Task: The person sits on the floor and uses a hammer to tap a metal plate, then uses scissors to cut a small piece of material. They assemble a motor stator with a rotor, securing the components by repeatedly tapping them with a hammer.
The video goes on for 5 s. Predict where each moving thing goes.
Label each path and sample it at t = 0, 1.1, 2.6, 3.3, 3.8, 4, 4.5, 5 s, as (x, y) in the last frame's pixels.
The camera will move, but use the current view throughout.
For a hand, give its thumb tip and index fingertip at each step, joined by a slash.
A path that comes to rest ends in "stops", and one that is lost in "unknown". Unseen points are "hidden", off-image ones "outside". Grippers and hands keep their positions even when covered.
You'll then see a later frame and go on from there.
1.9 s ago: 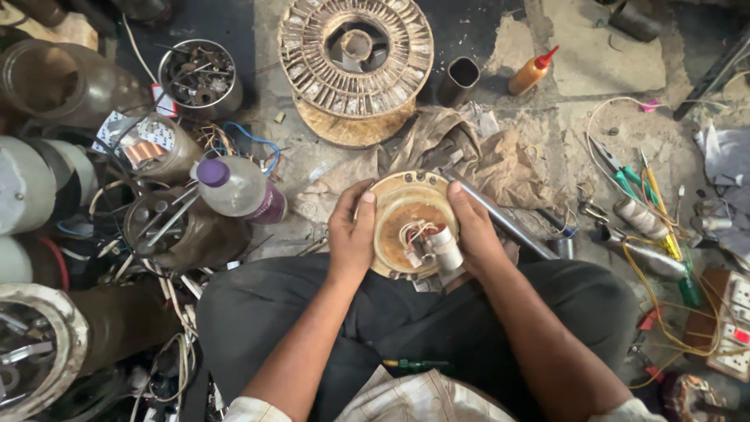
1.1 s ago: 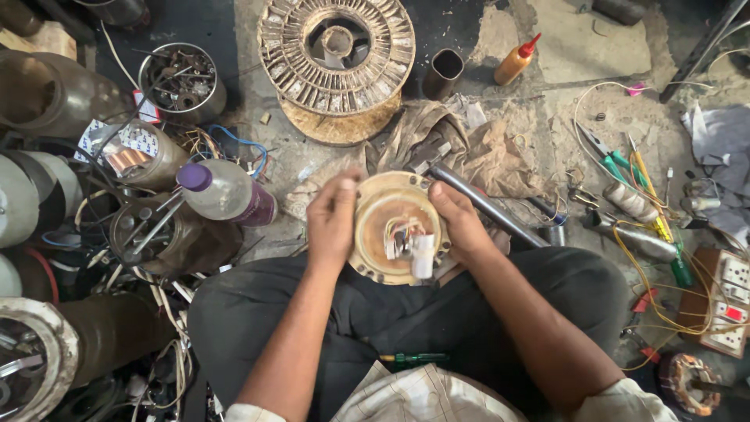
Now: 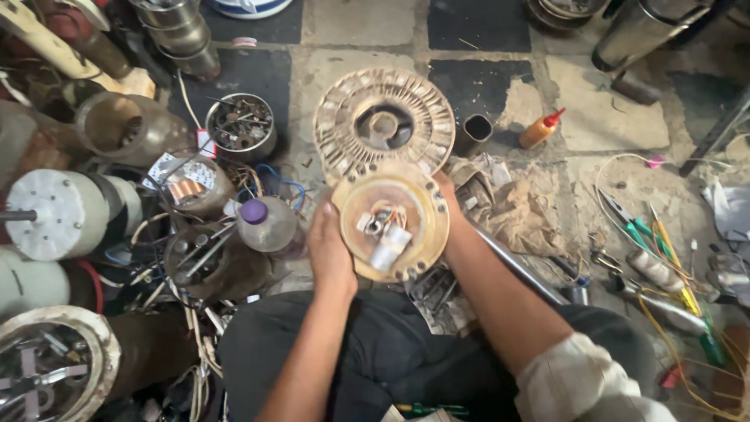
round cream and orange fan motor: (390, 220) (386, 180) (371, 154) (403, 171) (396, 166) (396, 165) (385, 165) (387, 163)
steel-handled hammer: (498, 253) (498, 231) (555, 210) (493, 182) (486, 185) (448, 199) (481, 205) (450, 192)
left hand: (328, 208)/(341, 192) (342, 149)/(348, 142) (324, 147)/(358, 133) (376, 152)/(417, 138) (365, 154)/(410, 140) (366, 158)/(409, 142) (361, 159)/(401, 142) (355, 153)/(395, 134)
right hand: (418, 168)/(409, 166) (479, 239)/(486, 220) (527, 196)/(529, 188) (478, 193)/(484, 181) (479, 201)/(479, 179) (452, 214)/(456, 196) (479, 219)/(483, 192) (453, 207)/(470, 195)

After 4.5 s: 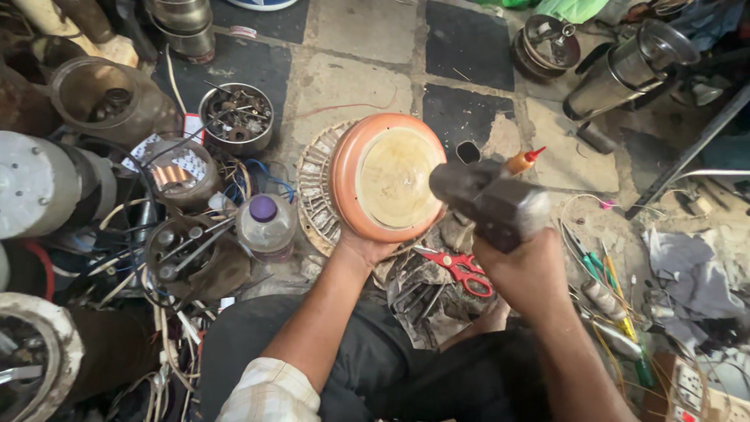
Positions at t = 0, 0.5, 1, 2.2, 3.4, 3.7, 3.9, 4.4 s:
steel-handled hammer: (500, 226) (466, 210) (451, 202) (456, 212) (481, 203) (503, 217) (475, 214) (484, 228)
right hand: (481, 241)/(486, 215) (452, 227)/(469, 217) (448, 227)/(452, 201) (456, 235)/(464, 216) (472, 224)/(484, 209) (482, 230)/(490, 207) (467, 241)/(478, 232) (466, 242)/(467, 219)

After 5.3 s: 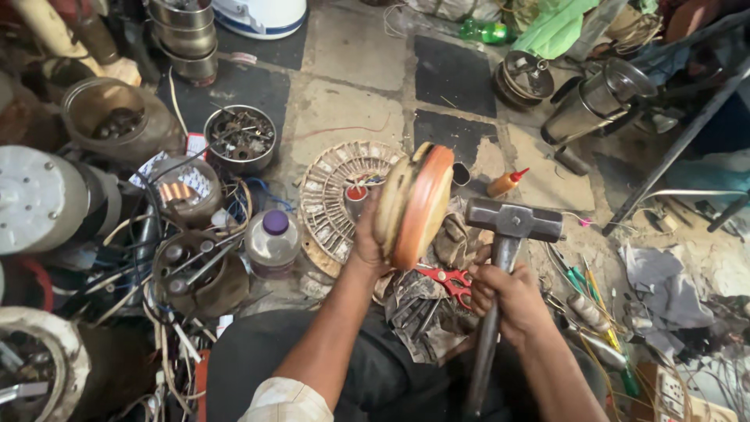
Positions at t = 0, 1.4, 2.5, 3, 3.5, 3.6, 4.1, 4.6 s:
round cream and orange fan motor: (414, 205) (401, 204) (399, 197) (378, 200) (371, 201) (367, 198) (380, 197) (442, 221)
steel-handled hammer: (499, 272) (478, 237) (477, 235) (453, 233) (450, 255) (464, 257) (515, 303) (514, 293)
left hand: (370, 190)/(412, 181) (376, 185)/(417, 180) (374, 182)/(417, 177) (379, 192)/(407, 176) (385, 216)/(393, 183) (365, 203)/(393, 181) (350, 180)/(386, 170) (449, 225)/(415, 177)
right hand: (475, 270)/(479, 262) (456, 248)/(467, 215) (472, 255)/(483, 226) (440, 251)/(441, 233) (441, 270)/(444, 256) (456, 272)/(461, 260) (476, 289)/(485, 276) (472, 228)/(456, 208)

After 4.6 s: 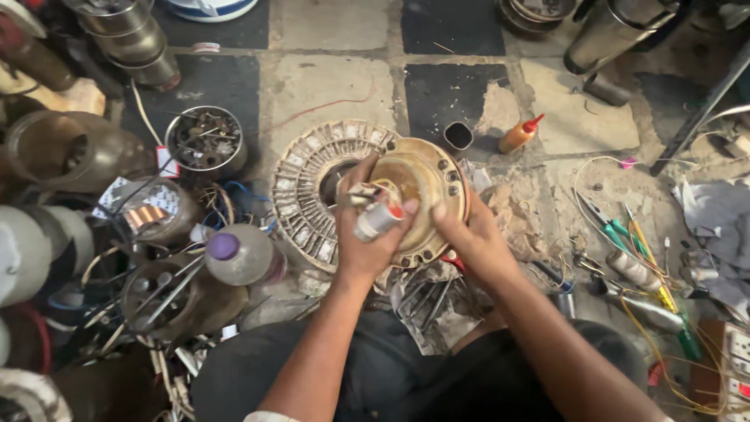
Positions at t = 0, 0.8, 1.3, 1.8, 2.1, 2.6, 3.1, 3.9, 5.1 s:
round cream and orange fan motor: (412, 202) (398, 212) (402, 211) (352, 191) (346, 192) (340, 192) (342, 189) (340, 192) (351, 196)
steel-handled hammer: (533, 281) (533, 281) (533, 281) (533, 281) (533, 281) (533, 281) (466, 249) (382, 140) (415, 121)
left hand: (417, 207)/(374, 156) (343, 183)/(349, 164) (347, 184)/(350, 167) (296, 174)/(302, 157) (290, 176)/(292, 161) (285, 173)/(279, 152) (374, 199)/(327, 146) (381, 189)/(345, 150) (383, 195)/(352, 157)
right hand: (446, 206)/(433, 180) (458, 195)/(433, 199) (459, 196)/(428, 198) (403, 191)/(390, 181) (398, 185)/(388, 176) (436, 197)/(441, 194) (467, 256)/(473, 236) (404, 153)/(418, 123) (411, 140)/(434, 118)

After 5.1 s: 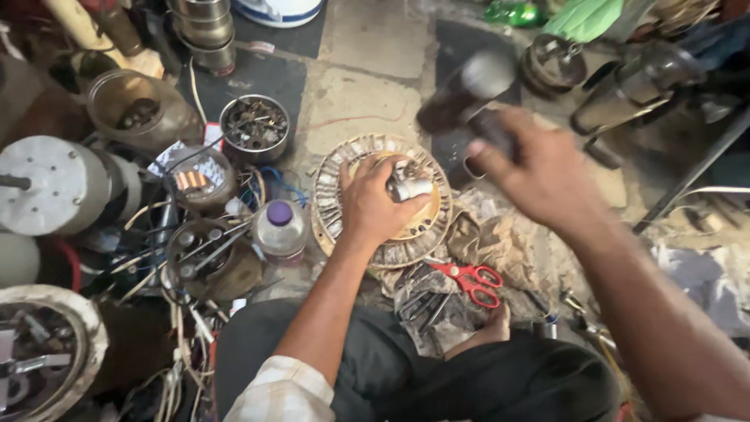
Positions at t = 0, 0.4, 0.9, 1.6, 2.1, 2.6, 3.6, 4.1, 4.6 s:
round cream and orange fan motor: (393, 196) (389, 200) (405, 197) (464, 243) (430, 262) (428, 268) (441, 269) (430, 265) (423, 252)
steel-handled hammer: (492, 129) (479, 172) (537, 289) (529, 287) stops
left hand: (423, 199)/(398, 161) (424, 204)/(394, 159) (413, 195)/(384, 163) (475, 301)/(446, 207) (387, 229)/(394, 211) (389, 226)/(392, 214) (397, 237)/(406, 217) (390, 224)/(395, 211) (368, 215)/(382, 212)
right hand: (472, 149)/(489, 135) (462, 183)/(482, 164) (488, 271)/(496, 254) (505, 240)/(469, 226) (484, 267)/(461, 249) (484, 263)/(462, 251) (502, 262)/(469, 251) (488, 274)/(468, 250) (498, 292)/(472, 245)

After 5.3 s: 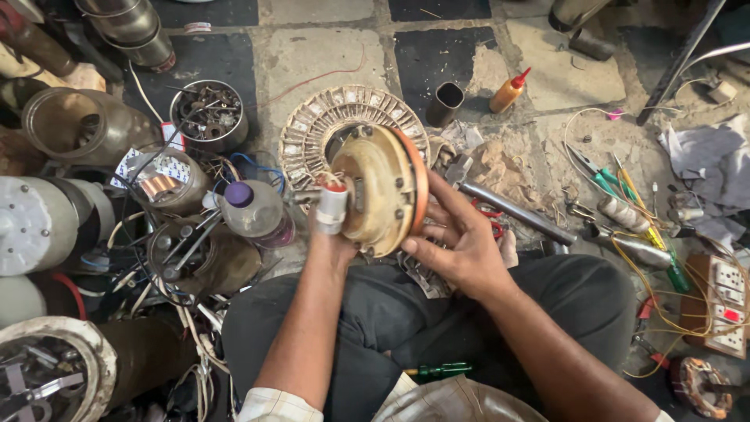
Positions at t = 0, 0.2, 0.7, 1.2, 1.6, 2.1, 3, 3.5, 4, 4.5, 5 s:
round cream and orange fan motor: (377, 191) (389, 191) (399, 196) (395, 195) (394, 196) (407, 199) (409, 182) (367, 144) (355, 152) (362, 159) (351, 153)
left hand: (324, 178)/(351, 172) (331, 178)/(345, 159) (336, 175)/(343, 156) (338, 177)/(345, 160) (337, 177)/(345, 160) (358, 179)/(361, 159) (377, 195)/(353, 150) (310, 119)/(316, 106) (303, 138)/(304, 130) (308, 143)/(308, 135) (309, 138)/(297, 125)
right hand: (412, 240)/(426, 173) (438, 208)/(439, 174) (458, 204)/(451, 178) (453, 193)/(443, 177) (461, 190)/(440, 183) (464, 176)/(438, 183) (465, 150)/(442, 160) (419, 115)/(396, 132) (391, 118)/(397, 137) (424, 128)/(430, 131) (470, 210)/(475, 190)

